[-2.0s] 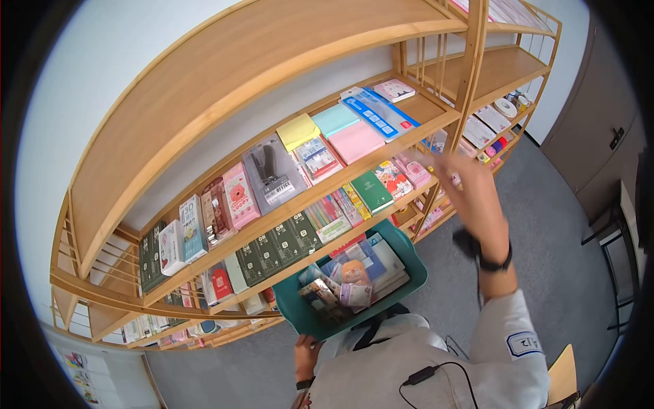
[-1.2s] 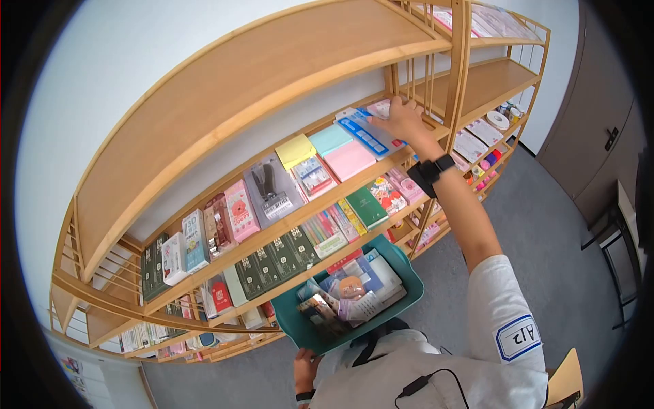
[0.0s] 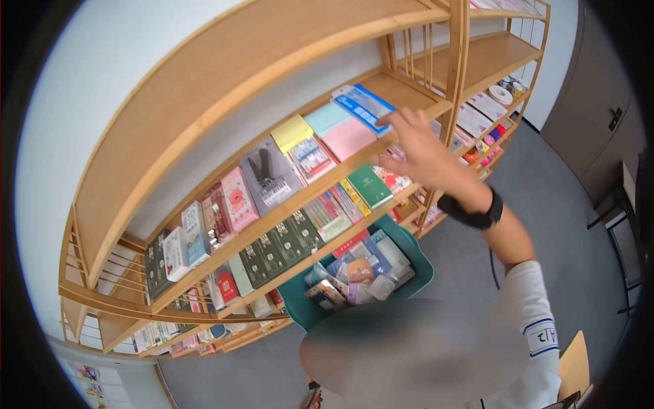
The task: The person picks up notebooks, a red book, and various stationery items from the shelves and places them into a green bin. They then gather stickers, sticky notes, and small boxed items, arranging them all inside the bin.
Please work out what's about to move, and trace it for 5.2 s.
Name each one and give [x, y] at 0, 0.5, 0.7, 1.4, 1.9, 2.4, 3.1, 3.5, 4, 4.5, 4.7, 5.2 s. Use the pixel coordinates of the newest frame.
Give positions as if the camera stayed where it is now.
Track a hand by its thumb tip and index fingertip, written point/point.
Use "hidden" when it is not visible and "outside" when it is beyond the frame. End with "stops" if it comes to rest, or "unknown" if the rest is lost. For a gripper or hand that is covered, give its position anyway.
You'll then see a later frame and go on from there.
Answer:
green plastic bin: [356, 272] [354, 269] [354, 268] [368, 276] [354, 281] [355, 282] [354, 283] stops
flat blue and white packet: [366, 107] [365, 107] [362, 103] [336, 270] [354, 287] [354, 287] [354, 288] [352, 291] [352, 291] [350, 291] [351, 291] [346, 285]
pink sticky note pad: [348, 138] [348, 138] [348, 138] [348, 138] [336, 139] [334, 133] [344, 306] [329, 321] stops
light blue sticky note pad: [327, 119] [327, 119] [327, 119] [327, 119] [327, 119] [327, 119] [327, 119] [331, 120] [343, 123] [362, 279] [362, 304] [360, 301]
right hand: [377, 167]/[378, 128] [377, 130]/[388, 108] [377, 121]/[385, 106] [338, 232]/[335, 218] [332, 158]/[353, 118] [335, 140]/[347, 127] [314, 136]/[299, 110] [343, 138]/[327, 106] [354, 138]/[338, 105] [317, 212]/[308, 177] [290, 173]/[303, 143] [303, 157]/[318, 139]

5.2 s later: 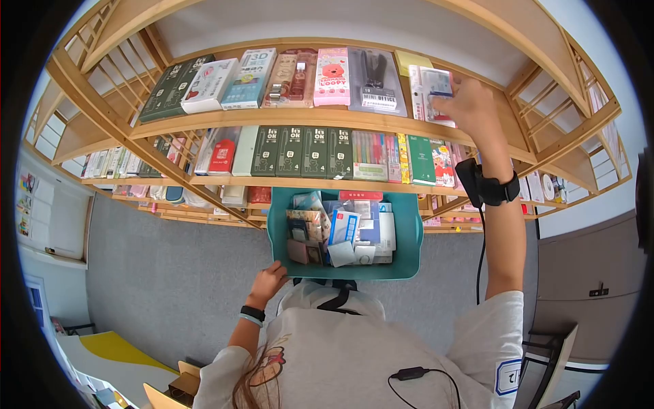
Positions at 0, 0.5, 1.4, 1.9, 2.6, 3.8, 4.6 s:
flat blue and white packet: [343, 230] [345, 228] [345, 226] [342, 226] [338, 226] [339, 230] [341, 215]
pack of colorful index tabs: [432, 95] [424, 100] [380, 172] [356, 208] hidden hidden hidden
yellow sticky note pad: [412, 60] [412, 60] [412, 60] [412, 64] [346, 190] [312, 220] [311, 214]
stapler in clear blister pack: [376, 81] [376, 81] [376, 81] [376, 81] [376, 81] [410, 71] [338, 233]
right hand: [435, 97]/[452, 96] [427, 112]/[448, 90] [404, 186]/[400, 133] [400, 77]/[430, 59] [371, 220]/[360, 155] [410, 67]/[425, 52] [351, 223]/[341, 205]

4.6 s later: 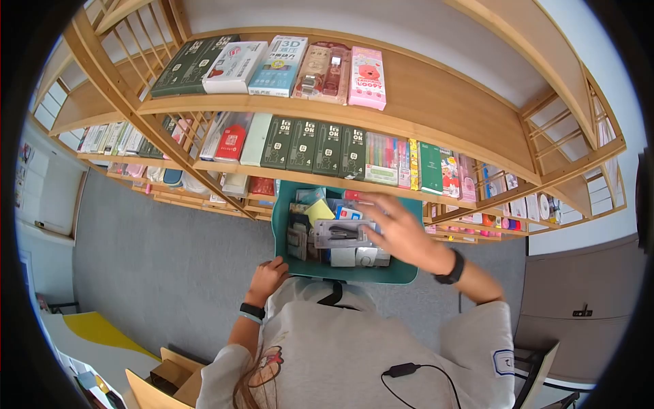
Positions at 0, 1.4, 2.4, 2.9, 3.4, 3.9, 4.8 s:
yellow sticky note pad: [319, 212] [319, 214] [331, 213] [331, 211] [332, 211] [323, 209] [303, 216]
stapler in clear blister pack: [343, 233] [342, 236] [348, 235] [348, 235] [347, 235] [333, 235] [329, 239]
pink cartoon box: [368, 78] [424, 90] [432, 85] [357, 239] [389, 250] [385, 252] [376, 256]
brown stationery blister pack: [323, 72] [386, 82] [395, 69] [346, 273] [379, 226] [375, 227] [367, 228]
white box with red print: [235, 66] [235, 66] [235, 66] [235, 66] [235, 66] [235, 66] [222, 64]
right hand: [369, 226]/[363, 207] [391, 89]/[404, 66] [403, 71]/[415, 64] [377, 275]/[372, 257] [378, 255]/[383, 250] [364, 244]/[357, 234] [218, 109]/[236, 27]

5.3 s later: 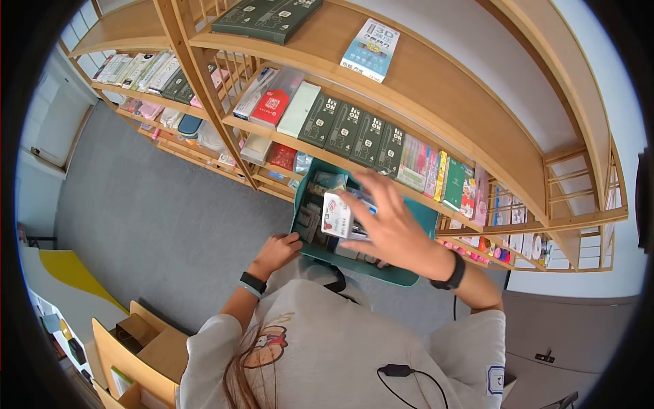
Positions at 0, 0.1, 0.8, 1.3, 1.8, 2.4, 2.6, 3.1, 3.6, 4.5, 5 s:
green plastic bin: [363, 225] [360, 224] [366, 224] [367, 221] [368, 224] [362, 235] [362, 227] [355, 229] [349, 226] [367, 219] [369, 224]
yellow sticky note pad: [338, 199] [339, 199] [344, 199] [347, 198] [351, 197] [348, 204] [343, 203] [335, 203] [330, 199] [352, 190] [355, 192]
stapler in clear blister pack: [354, 230] [355, 230] [355, 229] [359, 223] [360, 227] [356, 229] [351, 231] [345, 233] [340, 230] [346, 214] hidden
pink cartoon box: [392, 253] [392, 253] [394, 256] [397, 255] [400, 254] [398, 254] [395, 258] [387, 262] [382, 259] [406, 239] [405, 248]
white box with red print: [341, 216] [329, 210] [321, 202] [324, 200] [329, 200] [321, 203] [319, 203] [315, 202] [312, 198] [329, 191] [336, 192]
blue and white 3D box: [370, 50] [370, 50] [381, 46] [380, 254] [397, 221] [389, 232] [386, 226] [378, 227] [373, 225] [392, 207] [395, 217]
dark green box: [287, 17] [287, 17] [287, 17] [287, 17] [287, 17] [287, 17] [287, 17] [292, 6] outside [363, 228] [362, 233]
dark green box: [247, 13] [247, 13] [247, 13] [247, 13] [247, 13] [247, 13] [247, 13] [247, 13] [241, 19] [352, 231] [349, 211]
right hand: [353, 241]/[349, 193] [364, 213]/[363, 160] [361, 63]/[367, 58] [410, 281]/[394, 261] [405, 258]/[406, 241] [315, 158]/[313, 143] [258, 35]/[273, 27] outside outside [374, 229]/[380, 223] [411, 267]/[421, 269]

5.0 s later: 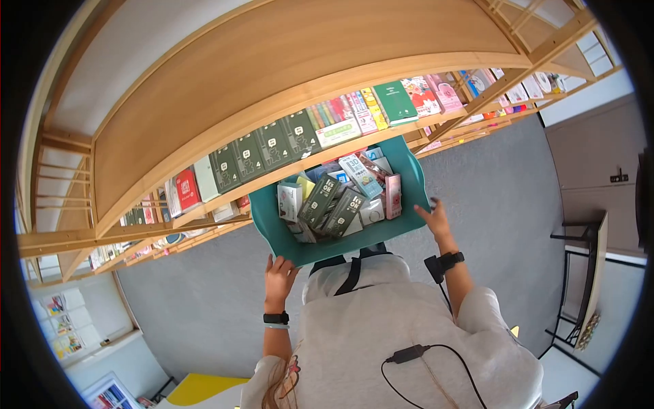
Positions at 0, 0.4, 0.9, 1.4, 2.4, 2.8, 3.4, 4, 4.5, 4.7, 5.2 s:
yellow sticky note pad: [305, 187] [309, 188] [305, 187] [293, 195] [297, 195] [301, 197] [303, 191] [294, 200] [295, 191] stops
dark green box: [343, 213] [345, 214] [342, 213] [340, 213] [341, 213] [344, 214] [340, 216] [337, 218] [338, 220] [332, 221] [333, 223]
clear case with red label: [186, 189] [186, 189] [186, 189] [186, 189] [193, 204] [310, 240] [379, 206] [378, 215] [376, 216] [373, 219] [378, 214]
slim white pen box: [173, 197] [173, 197] [173, 197] [173, 197] [173, 197] [173, 197] [173, 197] [173, 197] [176, 193] [177, 194] [315, 225]
left hand: [298, 268]/[291, 269] [301, 271]/[295, 271] [300, 270]/[292, 272] [206, 213]/[187, 217] [193, 235]/[198, 222] [284, 278]/[292, 257] [352, 224]/[348, 207] [282, 197]/[275, 188] [188, 204]/[172, 199] [189, 206]/[171, 202] [293, 252]/[295, 235]
right hand: [417, 205]/[430, 198] [399, 226]/[390, 229] [368, 238]/[359, 243] [371, 234]/[362, 238] stops

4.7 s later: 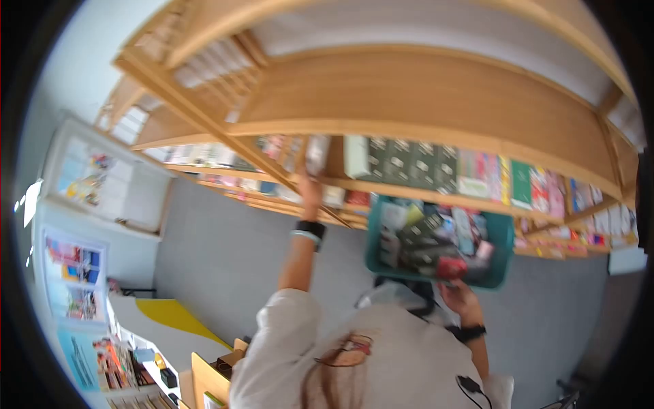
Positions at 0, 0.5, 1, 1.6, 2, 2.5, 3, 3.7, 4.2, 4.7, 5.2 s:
blue and white 3D box: [463, 231] [466, 231] [471, 241] [473, 244] [472, 244] [471, 244] [471, 246] hidden hidden hidden hidden
slim white pen box: [317, 155] [426, 247] [471, 223] hidden hidden hidden hidden hidden hidden hidden hidden
pale green box: [356, 156] [356, 156] [362, 147] [452, 229] [476, 224] [476, 225] [489, 228] hidden hidden hidden hidden
dark green box: [376, 158] [376, 158] [376, 158] [376, 158] [376, 158] [374, 155] [472, 230] [482, 228] stops
dark green box: [398, 162] [398, 162] [398, 162] [398, 162] [398, 162] [398, 162] [399, 159] [447, 223] [455, 235] [444, 230] [450, 233]
dark green box: [422, 166] [422, 166] [422, 166] [422, 166] [422, 166] [422, 166] [422, 166] [422, 166] [426, 157] [483, 249] [470, 269]
left hand: [320, 171]/[306, 158] [397, 258]/[404, 247] [390, 166]/[381, 150] [432, 252]/[447, 235] [396, 169]/[377, 147] [370, 165]/[359, 151] [414, 182]/[400, 165] [435, 223]/[433, 202] [433, 180]/[413, 160] [457, 208]/[456, 186] [459, 186]/[444, 161]
right hand: [453, 280]/[445, 276] [451, 281]/[440, 279] [449, 282]/[439, 279] stops

